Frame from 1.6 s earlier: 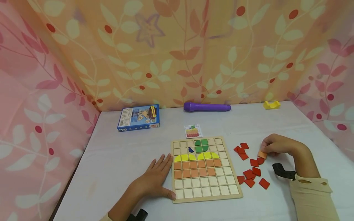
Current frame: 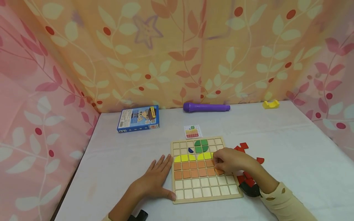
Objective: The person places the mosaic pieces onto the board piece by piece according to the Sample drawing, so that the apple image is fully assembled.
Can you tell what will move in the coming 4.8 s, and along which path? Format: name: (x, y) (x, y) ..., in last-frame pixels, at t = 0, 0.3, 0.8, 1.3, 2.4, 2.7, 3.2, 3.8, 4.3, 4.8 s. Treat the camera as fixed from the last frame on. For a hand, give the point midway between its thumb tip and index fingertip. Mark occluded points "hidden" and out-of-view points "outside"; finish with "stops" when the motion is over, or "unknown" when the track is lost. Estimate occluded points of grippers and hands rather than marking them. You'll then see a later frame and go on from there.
red square tile: (241, 150) (241, 150) (242, 149) (242, 148) (226, 158) (212, 163) (185, 177) (178, 184) stops
right hand: (217, 168) (217, 171) (231, 151) (241, 152) (228, 156) (213, 162) (185, 176) (179, 184) (196, 177) (242, 157)

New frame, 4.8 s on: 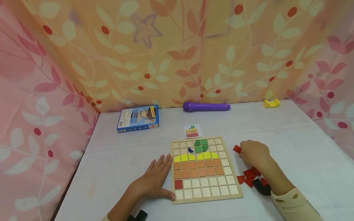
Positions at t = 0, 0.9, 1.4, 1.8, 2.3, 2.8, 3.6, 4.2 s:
red square tile: (241, 158) (237, 162) (235, 166) (235, 167) (232, 173) (224, 174) (188, 184) (187, 184)
right hand: (242, 157) (238, 160) (236, 164) (236, 167) (232, 170) (225, 170) (189, 179) (190, 177)

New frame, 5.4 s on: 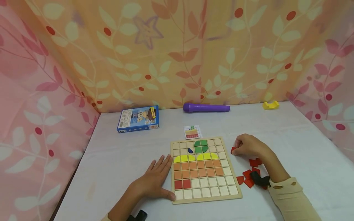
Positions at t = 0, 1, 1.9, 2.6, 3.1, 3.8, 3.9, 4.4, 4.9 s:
red square tile: (234, 150) (218, 165) (194, 182) stops
red square tile: (243, 146) (243, 146) (243, 146) (243, 146) (243, 146) (229, 159) (223, 163) (204, 182) (204, 182)
right hand: (235, 152) (217, 163) (190, 186) (220, 160) (243, 149) (230, 157) (224, 161) (204, 183) (221, 180)

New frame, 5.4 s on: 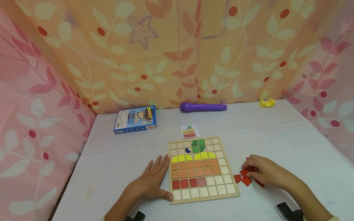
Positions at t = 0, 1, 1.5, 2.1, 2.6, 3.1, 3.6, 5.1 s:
red square tile: (245, 173) (218, 178) (210, 181) stops
red square tile: (253, 170) (253, 170) (253, 170) (255, 171) (252, 168) (234, 175) (220, 178) (219, 179)
right hand: (244, 175) (220, 178) (209, 184) (254, 173) (252, 174) (233, 179) (221, 181) (259, 162)

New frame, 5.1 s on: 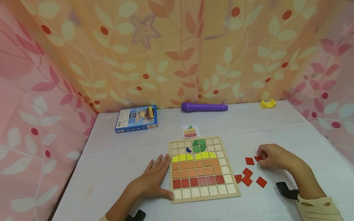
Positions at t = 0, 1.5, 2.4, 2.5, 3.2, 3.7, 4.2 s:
red quarter-circle tile: (258, 158) (177, 191) stops
red square tile: (249, 161) (249, 161) (249, 161) (249, 161) (249, 162) (246, 160) (238, 159)
right hand: (259, 163) (176, 195) (178, 196) (185, 194) (245, 160) (249, 162) (239, 160)

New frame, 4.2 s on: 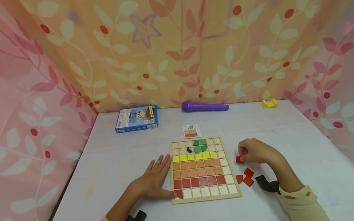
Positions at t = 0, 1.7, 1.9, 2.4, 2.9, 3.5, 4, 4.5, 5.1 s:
red square tile: (240, 159) (187, 193) stops
red square tile: (248, 181) (248, 181) (245, 177) (243, 168) (245, 159) (245, 161) (207, 180) (195, 189) hidden
red square tile: (249, 173) hidden hidden hidden hidden hidden (244, 161) stops

